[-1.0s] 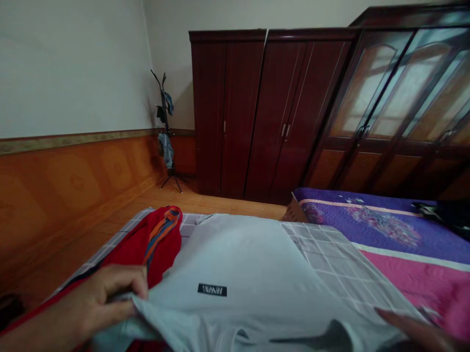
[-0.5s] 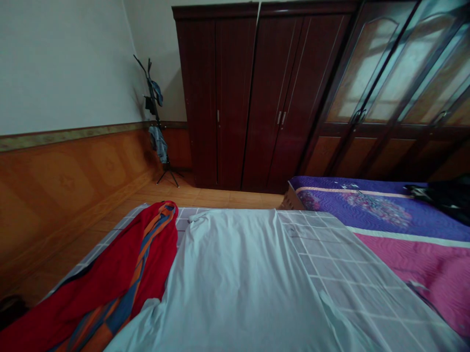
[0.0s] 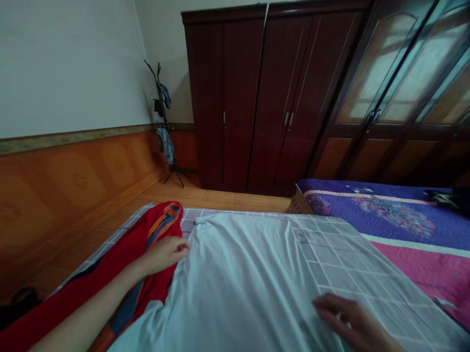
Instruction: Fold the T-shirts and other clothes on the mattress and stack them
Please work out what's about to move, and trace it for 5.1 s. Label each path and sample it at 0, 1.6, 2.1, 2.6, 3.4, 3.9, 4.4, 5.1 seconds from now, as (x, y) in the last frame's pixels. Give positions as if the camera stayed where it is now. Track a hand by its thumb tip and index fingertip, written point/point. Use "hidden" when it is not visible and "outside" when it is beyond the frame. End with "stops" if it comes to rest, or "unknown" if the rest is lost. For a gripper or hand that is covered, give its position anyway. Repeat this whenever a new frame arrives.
light blue T-shirt with black logo: (246, 291) (244, 261) (243, 260) (242, 260) (240, 266) stops
left hand: (186, 252)/(189, 254) (199, 210)/(200, 211) (196, 207)/(197, 208) (196, 210)/(194, 214) (199, 211)/(196, 207) (197, 210)/(194, 213) stops

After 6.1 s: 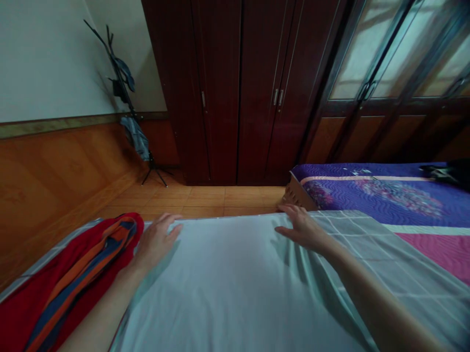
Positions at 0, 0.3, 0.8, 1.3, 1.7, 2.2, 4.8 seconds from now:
light blue T-shirt with black logo: (235, 303) (231, 305) (229, 305) (234, 303) (234, 309) (233, 335) outside
left hand: (182, 226)/(184, 219) (201, 257)/(205, 233) (195, 248)/(194, 227) (212, 265)/(213, 237) (210, 264)/(211, 238) (203, 319)/(201, 272) unknown
right hand: (276, 229)/(274, 210) (253, 252)/(250, 228) (256, 242)/(257, 222) (250, 251)/(249, 227) (256, 240)/(257, 221) (224, 302)/(225, 262) unknown

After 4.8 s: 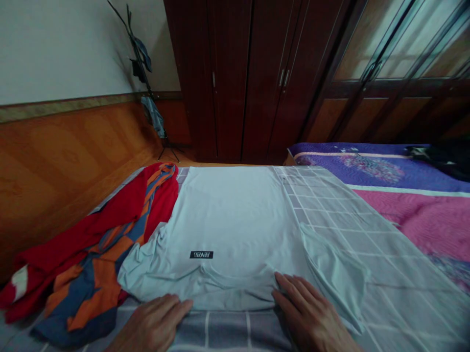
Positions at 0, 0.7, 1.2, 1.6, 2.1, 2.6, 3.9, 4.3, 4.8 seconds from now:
light blue T-shirt with black logo: (234, 235) (233, 235) (231, 233) (231, 241) (232, 244) (228, 243) (225, 243) stops
left hand: (168, 320)/(194, 309) (192, 343)/(203, 311) (185, 293)/(194, 289) outside outside outside/(317, 335) (280, 323)/(300, 302) (289, 340)/(302, 319) (289, 338)/(300, 317)
right hand: (290, 310)/(271, 294) (270, 301)/(262, 289) (275, 285)/(268, 282) unknown

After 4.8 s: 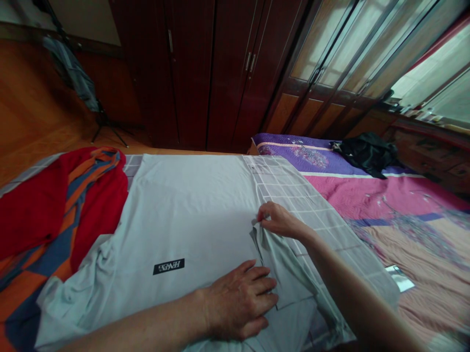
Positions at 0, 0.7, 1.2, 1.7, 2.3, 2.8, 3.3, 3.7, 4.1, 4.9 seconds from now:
light blue T-shirt with black logo: (197, 241) (197, 241) (196, 241) (198, 242) (206, 232) (211, 221) stops
left hand: (271, 328)/(277, 303) (273, 331)/(280, 298) (274, 329)/(280, 297) (271, 328)/(276, 297) (158, 242)/(167, 238) (91, 268)/(82, 264) (34, 294)/(19, 301) (13, 298)/(17, 275) (124, 313)/(138, 259) outside/(70, 349)
right hand: (266, 222)/(258, 223) (294, 258)/(303, 267) (283, 242)/(284, 240) (268, 244)/(265, 222) (228, 269)/(216, 242) (219, 280)/(202, 256) (217, 269)/(208, 245) stops

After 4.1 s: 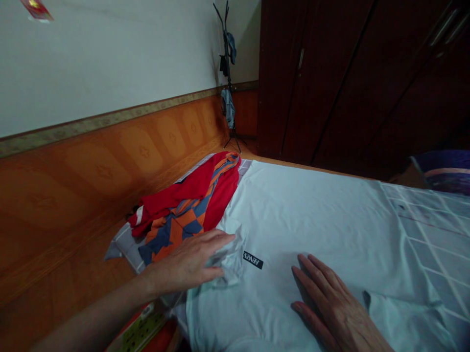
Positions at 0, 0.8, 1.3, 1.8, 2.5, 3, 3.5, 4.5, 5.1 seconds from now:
light blue T-shirt with black logo: (303, 248) (302, 248) (302, 248) (304, 248) (301, 250) (291, 257) (288, 263) (289, 260) (296, 259)
left hand: (220, 267)/(235, 238) (196, 280)/(195, 263) (171, 268)/(176, 267) (225, 227)/(232, 230) (231, 266)/(239, 234) (199, 325)/(230, 282) (187, 313)/(203, 309) (186, 284)/(208, 293) unknown
right hand: (295, 304)/(291, 271) (296, 304)/(290, 270) (295, 304)/(291, 271) (296, 304)/(290, 270) (299, 302)/(291, 272) outside outside outside unknown

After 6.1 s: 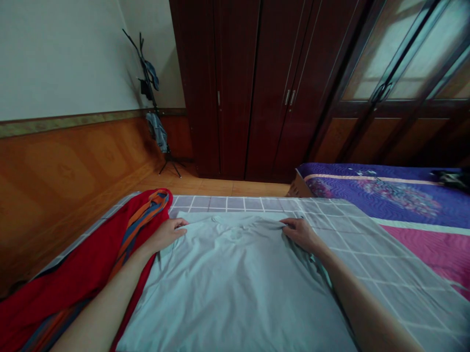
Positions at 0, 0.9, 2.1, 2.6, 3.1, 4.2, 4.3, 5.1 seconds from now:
left hand: (188, 228)/(191, 227) (177, 231)/(169, 236) (182, 226)/(173, 228) (180, 227)/(176, 224) (209, 245)/(212, 227) outside (214, 345)/(219, 337) (178, 280)/(178, 280)
right hand: (287, 229)/(278, 224) (306, 235)/(309, 240) (303, 226)/(310, 231) (308, 230)/(303, 225) (279, 232)/(274, 221) (324, 306)/(316, 287) (342, 326)/(335, 304) (305, 325)/(304, 290)

